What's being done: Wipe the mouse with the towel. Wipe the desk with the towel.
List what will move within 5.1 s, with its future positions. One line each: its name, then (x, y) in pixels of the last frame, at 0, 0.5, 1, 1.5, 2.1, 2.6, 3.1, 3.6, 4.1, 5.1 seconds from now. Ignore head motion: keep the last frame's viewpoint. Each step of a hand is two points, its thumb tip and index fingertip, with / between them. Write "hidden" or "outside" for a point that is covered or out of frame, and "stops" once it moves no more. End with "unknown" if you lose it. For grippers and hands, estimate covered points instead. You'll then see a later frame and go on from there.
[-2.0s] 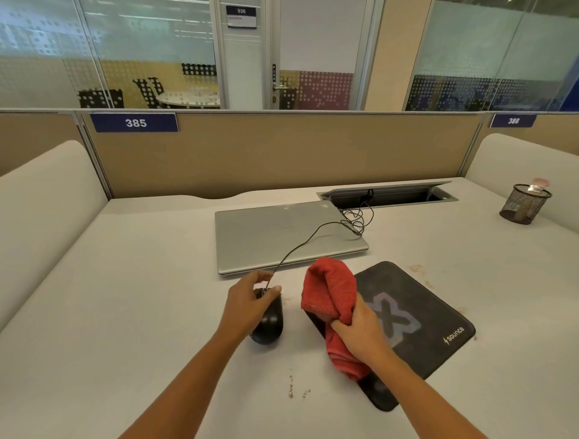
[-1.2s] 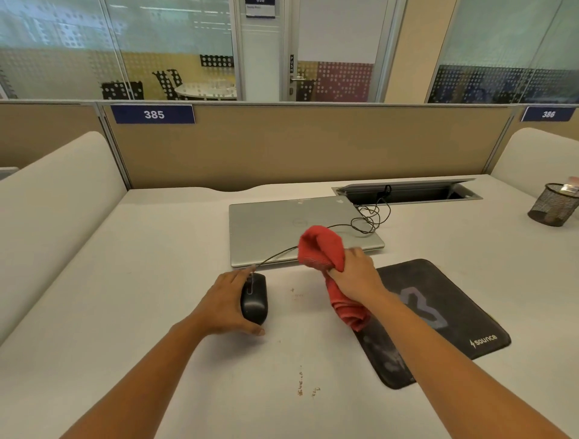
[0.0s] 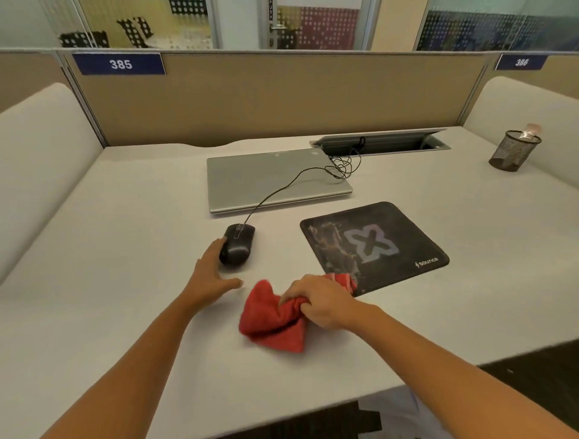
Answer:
red towel: (285, 313) (312, 322) (376, 345) (477, 334) (482, 239) (457, 200) (397, 195) (423, 233) (468, 242) (483, 338)
black mouse pad with X logo: (373, 244) (373, 244) (373, 244) (373, 244) (368, 245) (363, 241) (335, 243) stops
left hand: (250, 284)/(231, 239) (256, 307)/(249, 276) (306, 314)/(299, 288) (377, 283)/(372, 265) (439, 268)/(435, 241) (431, 261)/(426, 248) (387, 239)/(372, 235) (388, 233)/(372, 226) (376, 252)/(367, 245) (379, 282)/(374, 273)
right hand: (304, 300)/(276, 301) (335, 314)/(304, 310) (401, 337)/(369, 336) (491, 307)/(484, 322) (502, 244)/(485, 228) (476, 191)/(457, 188) (403, 200)/(386, 188) (438, 237)/(411, 233) (485, 242)/(457, 234) (502, 319)/(482, 328)

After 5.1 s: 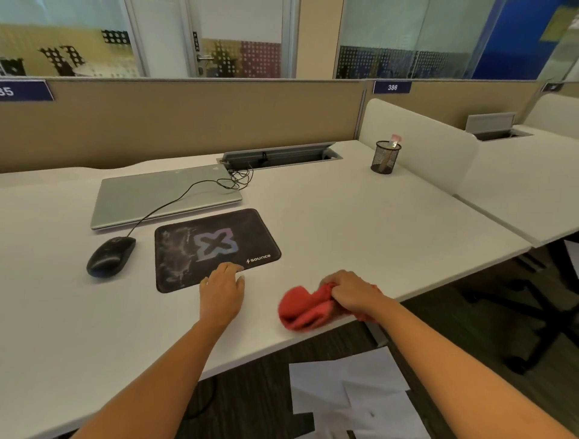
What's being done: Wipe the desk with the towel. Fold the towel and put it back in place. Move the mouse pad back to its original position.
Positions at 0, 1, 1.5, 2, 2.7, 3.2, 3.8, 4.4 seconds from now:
red towel: (317, 307) (388, 244) (358, 216) (341, 189) (337, 175) (342, 169) stops
left hand: (240, 273)/(240, 266) (349, 222)/(357, 239) (346, 190)/(357, 202) (305, 167)/(308, 176) (321, 173)/(317, 168) (330, 170)/(322, 161) (329, 171)/(321, 163) (297, 202)/(289, 193)
right hand: (332, 288)/(316, 298) (397, 238)/(384, 227) (348, 203)/(364, 196) (357, 172)/(359, 168) (329, 164)/(329, 168) (331, 167)/(335, 161) (333, 166)/(336, 165) (306, 193)/(308, 193)

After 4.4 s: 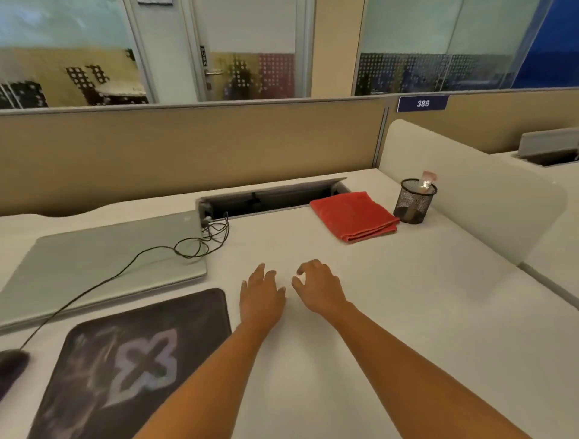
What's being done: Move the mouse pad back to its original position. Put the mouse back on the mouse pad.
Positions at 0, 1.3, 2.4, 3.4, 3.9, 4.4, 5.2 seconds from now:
black wired mouse: (9, 369) (9, 369) (9, 369) (9, 369) outside (63, 367) (273, 256)
black mouse pad with X logo: (140, 367) (149, 374) (283, 281) (279, 265) stops
left hand: (281, 283)/(272, 265) (32, 406)/(42, 407) (223, 287)/(220, 288) (162, 343)/(160, 321) outside/(13, 424) outside (143, 344)/(138, 326)
right hand: (293, 273)/(298, 267) (226, 352)/(236, 339) (266, 315)/(285, 283) (196, 312)/(207, 301) outside outside/(24, 357) (244, 265)/(260, 249)

